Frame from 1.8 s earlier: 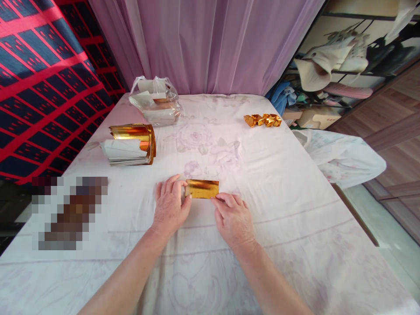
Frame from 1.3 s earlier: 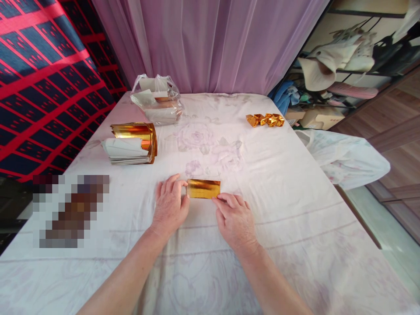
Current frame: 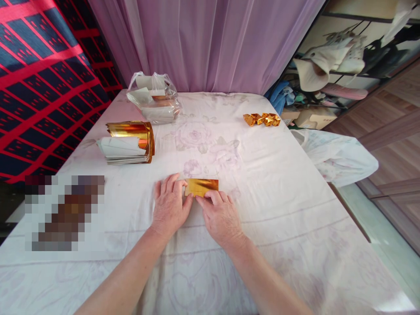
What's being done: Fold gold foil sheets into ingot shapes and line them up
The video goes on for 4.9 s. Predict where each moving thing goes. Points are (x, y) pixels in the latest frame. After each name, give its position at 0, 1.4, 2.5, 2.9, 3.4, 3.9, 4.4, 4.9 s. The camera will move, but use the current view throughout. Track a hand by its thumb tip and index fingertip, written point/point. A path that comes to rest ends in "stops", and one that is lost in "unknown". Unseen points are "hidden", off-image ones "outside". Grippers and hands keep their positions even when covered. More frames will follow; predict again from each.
gold foil sheet with white backing: (201, 187) (202, 188) (201, 189) (200, 195) (201, 199) stops
left hand: (188, 194)/(186, 186) (187, 192)/(186, 186) (175, 191)/(188, 191) (178, 193)/(190, 198) (180, 195)/(190, 202) (188, 197)/(192, 200) (188, 198)/(192, 200) (187, 197)/(187, 176)
right hand: (204, 205)/(196, 197) (215, 207)/(208, 198) (224, 202)/(218, 192) (221, 205)/(214, 199) (217, 213)/(209, 211) (223, 200)/(220, 199) (222, 200)/(218, 194) (222, 200)/(221, 200)

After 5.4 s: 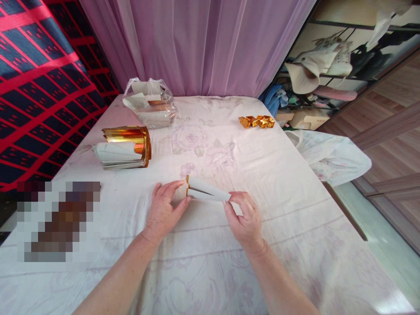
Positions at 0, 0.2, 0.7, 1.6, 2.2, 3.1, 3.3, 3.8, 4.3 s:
gold foil sheet with white backing: (207, 190) (206, 189) (208, 198) (205, 200) (205, 203) stops
left hand: (186, 197)/(184, 184) (186, 196)/(185, 189) (186, 196)/(185, 200) (184, 195)/(187, 199) (186, 198)/(188, 199) stops
right hand: (228, 200)/(224, 201) (227, 200)/(224, 200) (225, 198)/(223, 198) (229, 198)/(223, 196) (224, 200)/(221, 197) (220, 199)/(213, 194) stops

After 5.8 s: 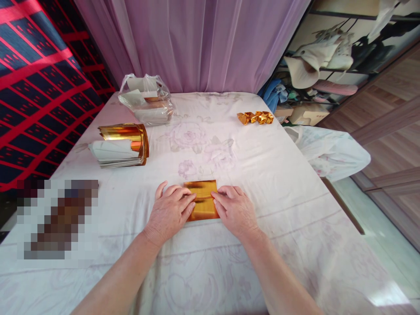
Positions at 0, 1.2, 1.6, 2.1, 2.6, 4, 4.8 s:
left hand: (193, 201)/(197, 197) (184, 202)/(188, 198) (184, 201)/(188, 198) (183, 202)/(188, 199) (183, 202)/(188, 198) (203, 218)/(198, 200) (193, 210)/(196, 195)
right hand: (217, 200)/(210, 194) (195, 191)/(198, 192) (198, 190)/(198, 193) (206, 190)/(208, 193) (221, 188)/(222, 192) (214, 198)/(209, 192) (217, 202)/(214, 205)

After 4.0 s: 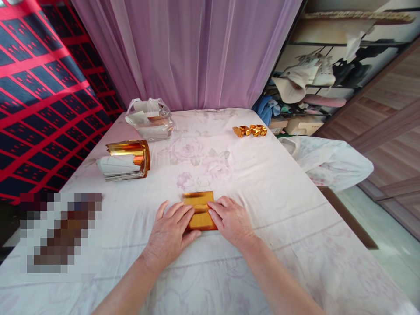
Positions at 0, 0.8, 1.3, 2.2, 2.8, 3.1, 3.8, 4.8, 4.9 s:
left hand: (200, 230)/(196, 211) (191, 221)/(194, 206) (194, 227)/(201, 213) (208, 244)/(208, 217) (209, 248)/(206, 213) (209, 247)/(205, 214) (205, 240)/(199, 214) stops
right hand: (211, 209)/(207, 203) (214, 212)/(212, 216) (214, 210)/(216, 217) (214, 209)/(217, 217) (215, 209)/(214, 204) (215, 213)/(209, 211) stops

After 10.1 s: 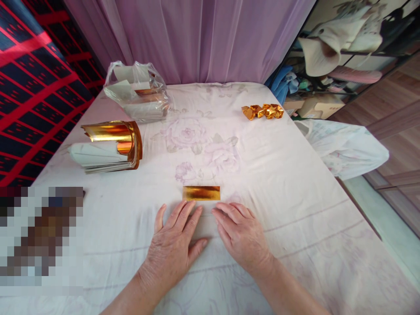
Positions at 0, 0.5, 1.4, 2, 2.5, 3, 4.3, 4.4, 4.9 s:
left hand: (206, 236)/(202, 210) (203, 238)/(201, 210) (212, 249)/(205, 216) (212, 250)/(204, 216) (211, 250)/(203, 215) (212, 249)/(203, 214) (212, 246)/(205, 214) stops
right hand: (220, 220)/(211, 212) (220, 215)/(212, 209) (222, 213)/(213, 206) (222, 214)/(214, 207) (223, 214)/(213, 207) (223, 214)/(212, 206) (229, 218)/(218, 212) stops

